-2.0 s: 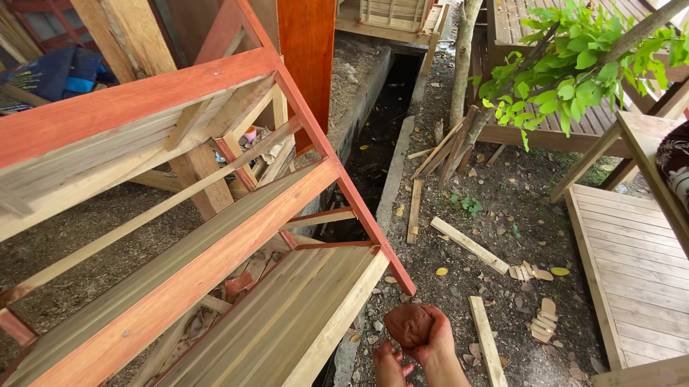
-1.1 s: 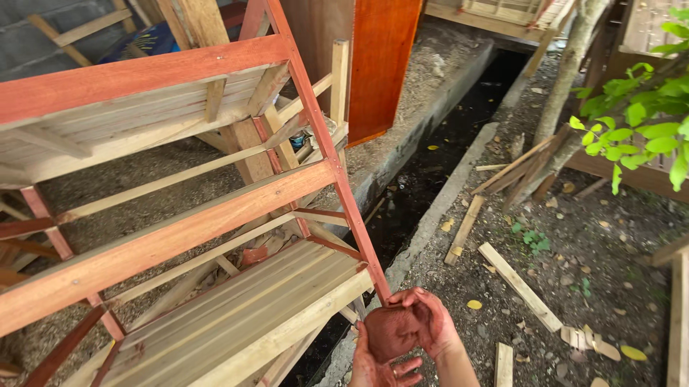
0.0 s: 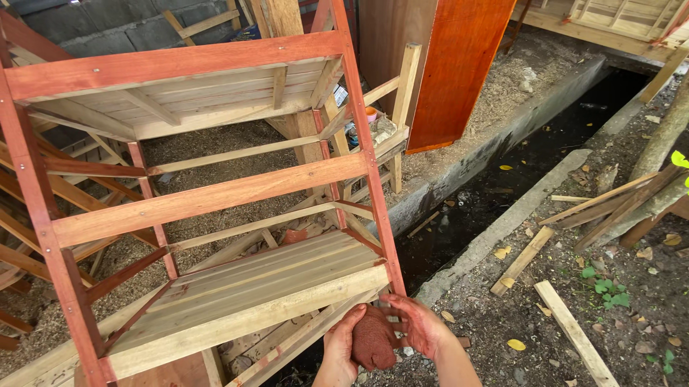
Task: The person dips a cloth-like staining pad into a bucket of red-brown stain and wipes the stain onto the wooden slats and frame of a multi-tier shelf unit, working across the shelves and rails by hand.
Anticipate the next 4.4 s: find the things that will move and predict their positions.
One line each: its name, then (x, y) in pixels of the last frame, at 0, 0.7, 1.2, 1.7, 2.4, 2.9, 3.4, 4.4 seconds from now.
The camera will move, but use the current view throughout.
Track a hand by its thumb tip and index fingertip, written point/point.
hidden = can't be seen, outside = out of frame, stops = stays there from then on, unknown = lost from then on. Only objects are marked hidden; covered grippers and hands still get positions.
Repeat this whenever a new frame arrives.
red-brown stained cloth pad: (374, 340) (348, 372) outside outside outside outside outside outside
left hand: (360, 306)/(361, 306) (332, 354)/(332, 354) outside outside outside outside outside/(294, 386) outside
right hand: (391, 295)/(383, 296) (352, 329)/(353, 332) (332, 369)/(341, 374) (347, 383)/(355, 384) outside outside outside/(327, 383) outside/(315, 385)

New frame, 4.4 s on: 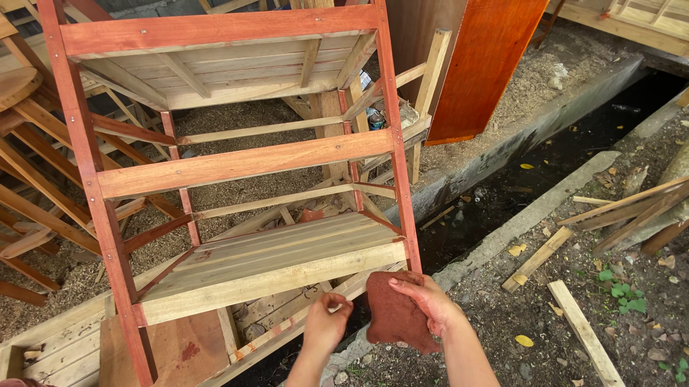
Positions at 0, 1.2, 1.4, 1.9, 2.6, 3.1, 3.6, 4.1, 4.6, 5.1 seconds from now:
red-brown stained cloth pad: (397, 312) (365, 299) (366, 300) (356, 300) (344, 292) (324, 228) (156, 153) (243, 128) (350, 111) (390, 114)
left hand: (352, 302)/(347, 303) (334, 277)/(349, 279) (331, 282)/(349, 289) (315, 288)/(330, 289) (321, 260)/(305, 259) (258, 230)/(256, 227) (158, 203)/(156, 197) (201, 173)/(200, 166) (273, 156)/(272, 146) (276, 153)/(276, 147)
right hand: (390, 282)/(390, 278) (391, 265)/(378, 277) (387, 261)/(379, 265) (384, 261)/(376, 260) (379, 262)/(346, 264) (343, 210)/(333, 211) (147, 170)/(155, 142) (233, 138)/(245, 119) (341, 115)/(361, 102) (378, 109)/(399, 103)

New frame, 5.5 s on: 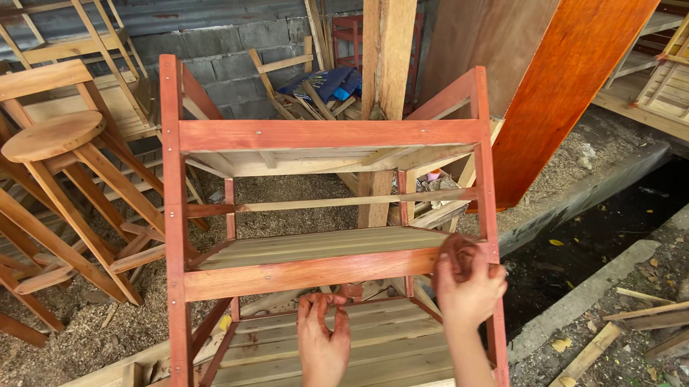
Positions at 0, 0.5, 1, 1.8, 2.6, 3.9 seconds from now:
red-brown stained cloth pad: (458, 258) (244, 270) (154, 302) (463, 290) (469, 301) (134, 357)
left hand: (339, 314)/(340, 304) (198, 322)/(191, 312) (126, 364)/(113, 354) (335, 346)/(335, 333) (351, 341)/(353, 331) outside
right hand: (442, 259)/(470, 250) (222, 287)/(239, 265) (149, 321)/(159, 297) (455, 287)/(483, 281) (467, 287)/(487, 287) (124, 369)/(142, 343)

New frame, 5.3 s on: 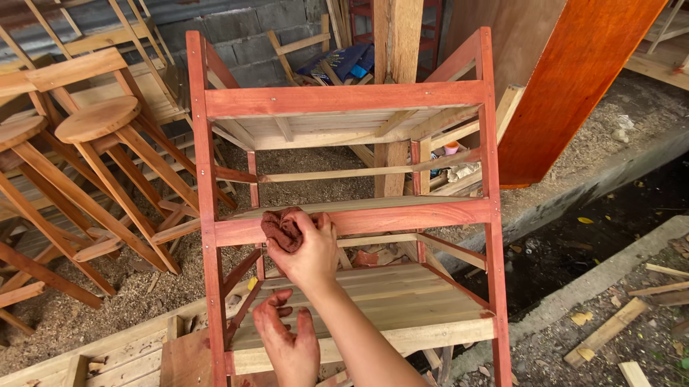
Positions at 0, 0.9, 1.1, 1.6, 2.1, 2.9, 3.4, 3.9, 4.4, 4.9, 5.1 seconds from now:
red-brown stained cloth pad: (283, 229) (513, 218) (526, 253) (470, 325) (410, 354) (521, 349) (410, 353) (241, 373) (398, 374) outside outside
left hand: (304, 313)/(290, 297) (372, 307)/(368, 292) (359, 318)/(355, 302) (372, 348)/(369, 334) (369, 335)/(366, 323) (430, 351)/(431, 339) (359, 350)/(357, 338) outside outside/(246, 382) outside outside
right hand: (274, 244)/(291, 222) (507, 214)/(536, 213) (517, 246)/(542, 250) (453, 333)/(474, 328) (404, 365)/(416, 350) (507, 342)/(527, 340) (396, 368)/(407, 348) outside/(230, 375) outside/(385, 373) outside outside

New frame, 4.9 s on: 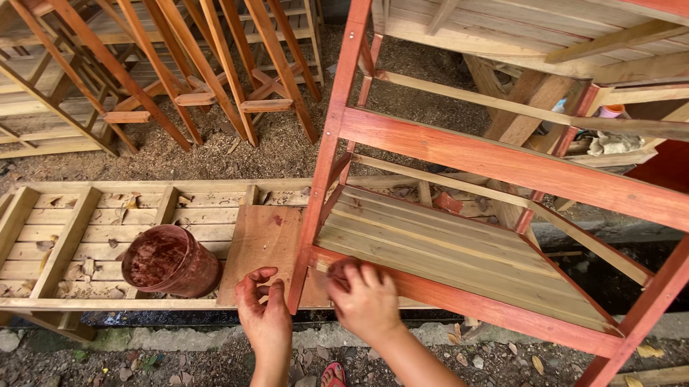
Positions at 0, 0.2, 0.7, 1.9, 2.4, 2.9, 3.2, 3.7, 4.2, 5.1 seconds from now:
red-brown stained cloth pad: (343, 278) (305, 263) (378, 285) (408, 288) (568, 352) (596, 375) (591, 366) (402, 277) (396, 253) (444, 231)
left hand: (280, 283)/(273, 272) (263, 281)/(254, 271) (280, 265)/(277, 259) (378, 261)/(380, 252) (451, 302)/(456, 292) (442, 321)/(448, 309) (428, 296)/(432, 284) (388, 248)/(412, 259) (399, 233)/(376, 218) (419, 216)/(402, 212)
right hand: (337, 299)/(330, 282) (307, 283)/(298, 270) (374, 312)/(369, 283) (404, 310)/(407, 290) (551, 357)/(580, 348) (578, 380)/(610, 378) (576, 354)/(612, 359) (433, 261)/(425, 256) (442, 241)/(439, 247) (466, 213)/(447, 214)

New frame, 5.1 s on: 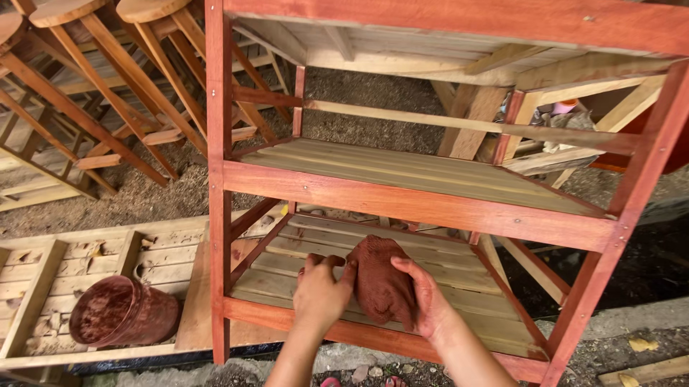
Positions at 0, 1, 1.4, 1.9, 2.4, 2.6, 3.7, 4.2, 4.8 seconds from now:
red-brown stained cloth pad: (380, 279) (302, 285) (322, 285) (259, 272) (248, 253) (244, 269) (313, 282) (248, 273) (307, 277)
left hand: (350, 267)/(337, 261) (255, 261)/(253, 253) (229, 270)/(228, 260) (196, 276)/(197, 271) (184, 279)/(186, 274) (185, 278)/(187, 272) (197, 268)/(200, 262) (215, 269)/(217, 262) (229, 272)/(233, 266)
right hand: (395, 261)/(387, 257) (320, 306)/(302, 288) (326, 303)/(308, 287) (261, 286)/(247, 273) (243, 271)/(244, 250) (243, 274)/(244, 257) (323, 294)/(304, 287) (261, 287)/(244, 278) (317, 288)/(306, 273)

